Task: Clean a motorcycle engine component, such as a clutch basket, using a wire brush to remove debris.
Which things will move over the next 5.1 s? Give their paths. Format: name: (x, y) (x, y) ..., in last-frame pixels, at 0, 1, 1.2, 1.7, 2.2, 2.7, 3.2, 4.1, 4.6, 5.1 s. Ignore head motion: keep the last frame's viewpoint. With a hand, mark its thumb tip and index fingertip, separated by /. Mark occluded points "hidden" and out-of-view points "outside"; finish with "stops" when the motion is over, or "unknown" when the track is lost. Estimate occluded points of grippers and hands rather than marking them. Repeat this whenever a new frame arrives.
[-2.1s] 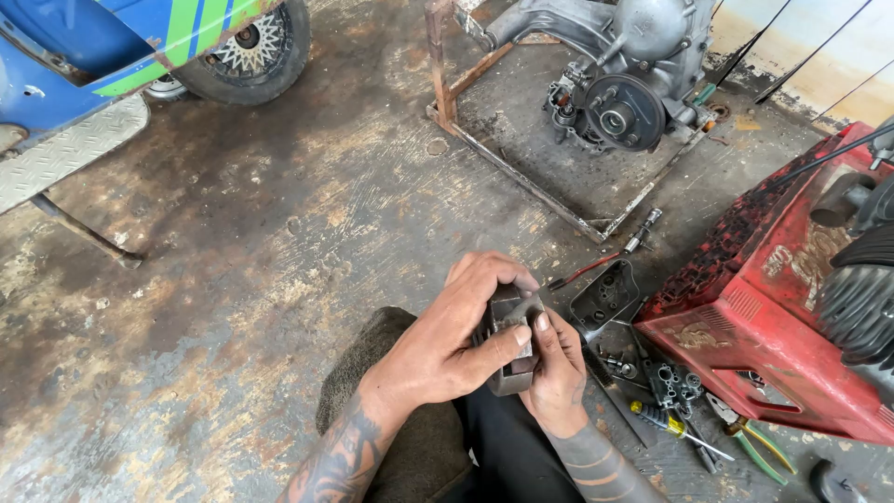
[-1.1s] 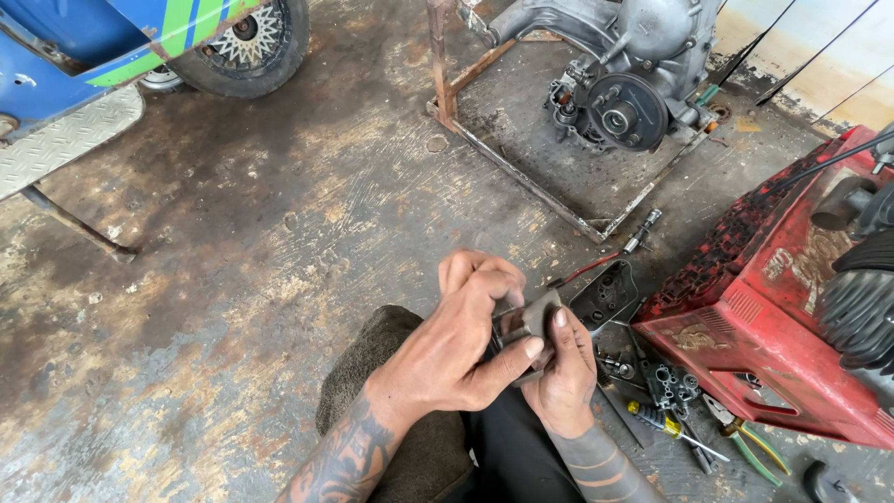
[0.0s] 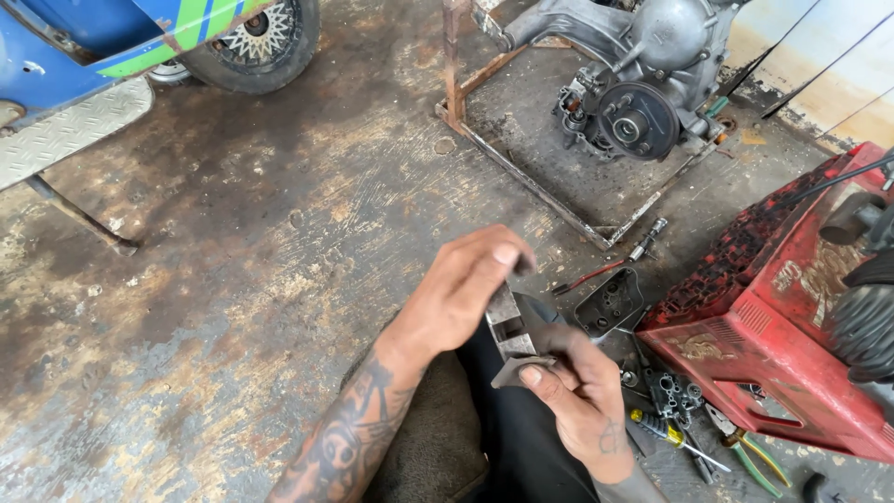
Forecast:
round metal clutch basket: (508, 324) (516, 331) (507, 320) (500, 335) (508, 344) (485, 321) (492, 331) (506, 314) (510, 320) (512, 312)
folded piece of sandpaper: (521, 369) (531, 373) (528, 343) (516, 377) (505, 385) (493, 365) (524, 380) (549, 389) (547, 394) (631, 330)
left hand: (508, 250)/(533, 273) (516, 276)/(506, 313) (505, 271)/(508, 289) (506, 275)/(486, 301) (521, 272)/(495, 314) (487, 252)/(475, 288) (481, 252)/(475, 294) (490, 250)/(489, 275) (497, 262)/(490, 288) (485, 244)/(477, 275)
right hand: (528, 373)/(528, 343) (541, 372)/(534, 373) (544, 337)/(524, 328) (514, 377)/(532, 388) (494, 395)/(525, 390) (503, 362)/(534, 374) (530, 377)/(525, 364) (552, 395)/(532, 327) (555, 401)/(533, 337) (640, 364)/(659, 291)

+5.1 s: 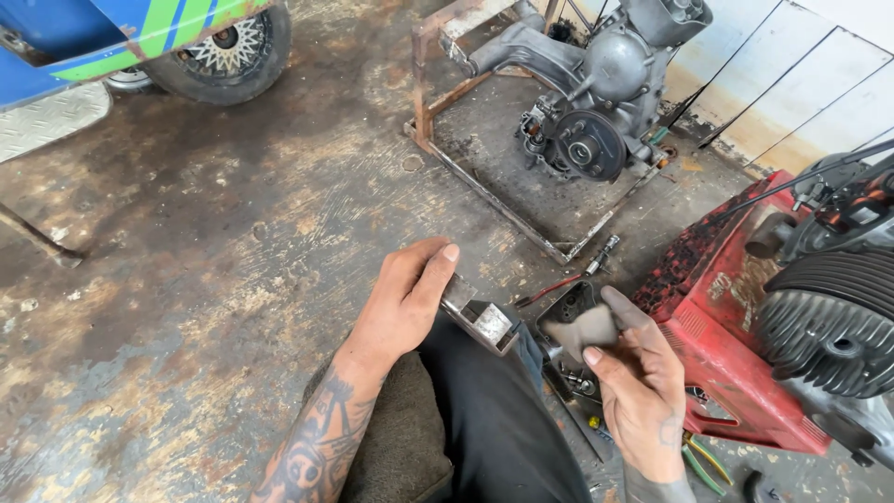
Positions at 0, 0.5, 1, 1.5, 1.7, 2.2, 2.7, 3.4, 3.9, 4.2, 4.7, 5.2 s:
round metal clutch basket: (476, 313) (476, 314) (474, 317) (481, 319) (467, 327) (476, 339) (467, 331) (455, 341) (462, 330) (471, 337) (460, 318) (450, 312)
folded piece of sandpaper: (583, 331) (522, 353) (522, 352) (505, 366) (489, 396) (493, 402) (493, 366) (477, 402) (472, 379) (477, 403) (478, 345) (474, 345)
left hand: (452, 251)/(444, 280) (457, 253)/(452, 283) (464, 263)/(464, 280) (478, 273)/(470, 298) (464, 270)/(442, 299) (478, 280)/(461, 306) (464, 272)/(443, 308) (449, 276)/(425, 308) (454, 265)/(436, 310) (467, 267)/(439, 301) (448, 250)/(433, 302) (439, 249)/(428, 293)
right hand: (591, 361)/(606, 295) (513, 377)/(517, 370) (523, 343)/(537, 315) (507, 343)/(507, 348) (486, 376)/(498, 376) (493, 378)/(510, 386) (498, 347)/(489, 355) (483, 379)/(498, 386) (472, 357)/(500, 375) (483, 381)/(503, 383) (489, 329)/(494, 360) (470, 333)/(470, 335)

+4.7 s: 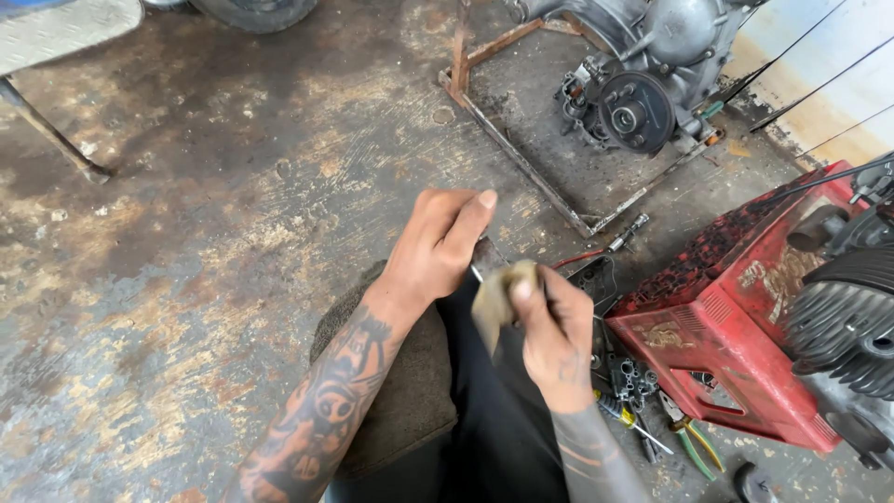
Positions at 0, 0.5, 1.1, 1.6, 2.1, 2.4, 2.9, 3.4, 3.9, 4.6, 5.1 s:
round metal clutch basket: (487, 268) (477, 262) (478, 295) (478, 286) (510, 285) (517, 278) (511, 278) (513, 279) (516, 278) (511, 288) (509, 292)
folded piece of sandpaper: (501, 299) (497, 299) (483, 354) (498, 343) (553, 300) (552, 291) (546, 297) (550, 300) (551, 298) (552, 308) (553, 313)
left hand: (484, 195)/(461, 248) (475, 192)/(456, 240) (487, 205)/(458, 255) (479, 201)/(466, 251) (516, 221)/(516, 223) (563, 326)/(541, 200) (541, 323)/(532, 213) (537, 315)/(534, 214) (548, 316)/(534, 215) (534, 285)/(525, 217) (506, 236)/(515, 229)
right hand: (516, 283)/(517, 316) (494, 286)/(493, 289) (475, 336)/(507, 344) (494, 324)/(501, 330) (550, 294)/(523, 285) (533, 311)/(544, 276) (528, 321)/(538, 297) (528, 321)/(543, 294) (530, 319)/(537, 301) (539, 320)/(539, 309) (537, 327)/(543, 315)

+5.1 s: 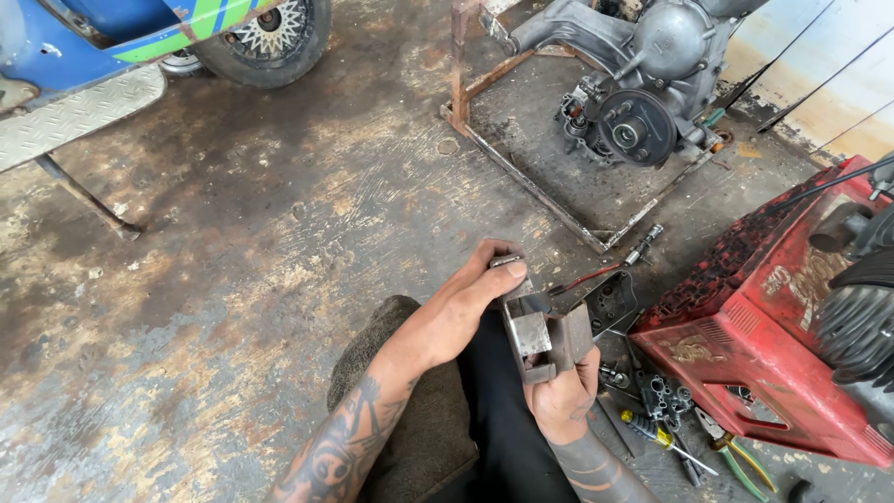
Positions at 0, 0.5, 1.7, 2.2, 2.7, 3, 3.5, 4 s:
round metal clutch basket: (524, 320) (522, 325) (493, 256) (510, 275) (518, 274) (519, 274) (516, 270) (509, 269)
folded piece of sandpaper: (571, 337) (567, 339) (579, 276) (598, 284) (602, 286) (579, 300) (591, 277) (560, 326)
left hand: (511, 268)/(523, 258) (509, 256)/(507, 267) (516, 270)/(523, 243) (519, 284)/(483, 199) (535, 315)/(488, 198) (539, 307)/(492, 196) (554, 327)/(484, 189) (528, 330)/(490, 201)
right hand: (557, 352)/(562, 339) (554, 349)/(559, 337) (560, 278)/(542, 291) (580, 286)/(570, 314) (587, 287)/(574, 307) (560, 294)/(550, 306) (571, 279)/(553, 284) (541, 336)/(549, 308)

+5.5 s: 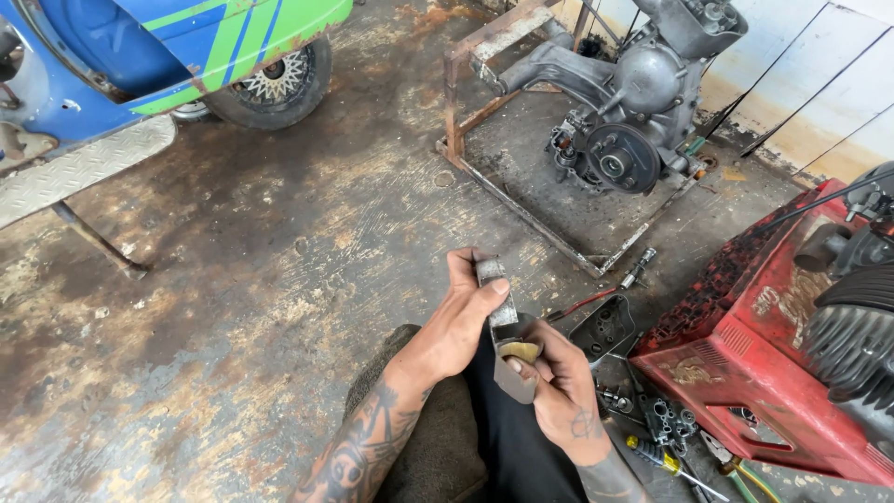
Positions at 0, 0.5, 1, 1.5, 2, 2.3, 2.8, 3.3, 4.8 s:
round metal clutch basket: (500, 307) (507, 309) (514, 318) stops
folded piece of sandpaper: (517, 370) (529, 368) (547, 358) (557, 358) (552, 356) (553, 387) (556, 381) (544, 384) (560, 355)
left hand: (497, 282)/(497, 272) (506, 287)/(496, 262) (519, 300)/(503, 286) (523, 310)/(504, 253) (519, 308)/(508, 266) (530, 325)/(512, 286) (524, 303)/(509, 274) (521, 303)/(506, 270) (521, 314)/(503, 277)
right hand: (506, 363)/(503, 358) (529, 363)/(523, 363) (543, 363)/(529, 350) (551, 361)/(539, 338) (543, 360)/(532, 344) (544, 389)/(541, 387) (549, 373)/(529, 359) (537, 373)/(527, 362) (561, 359)/(557, 340)

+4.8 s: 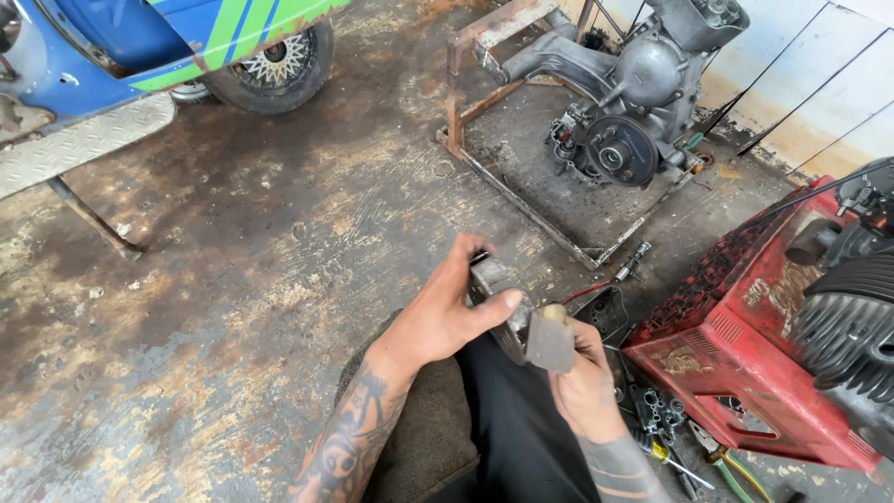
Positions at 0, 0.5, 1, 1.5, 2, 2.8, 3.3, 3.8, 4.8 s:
round metal clutch basket: (501, 306) (489, 298) (498, 305) (491, 304) (480, 296) (486, 298) (486, 293) (492, 297) (473, 280)
folded piece of sandpaper: (550, 340) (527, 339) (484, 363) (513, 374) (513, 345) (520, 362) (528, 342) (536, 348) (500, 306)
left hand: (515, 296)/(497, 261) (497, 281)/(488, 252) (514, 303)/(492, 260) (496, 282)/(485, 256) (488, 274)/(478, 252) (498, 286)/(487, 254) (502, 288)/(487, 254) (510, 291)/(490, 251) (483, 255)/(473, 243)
right hand: (552, 344)/(548, 325) (521, 333)/(508, 332) (486, 367)/(484, 335) (502, 361)/(524, 362) (503, 333)/(498, 332) (516, 347)/(502, 336) (521, 312)/(523, 343) (527, 321)/(522, 344) (501, 284)/(502, 317)

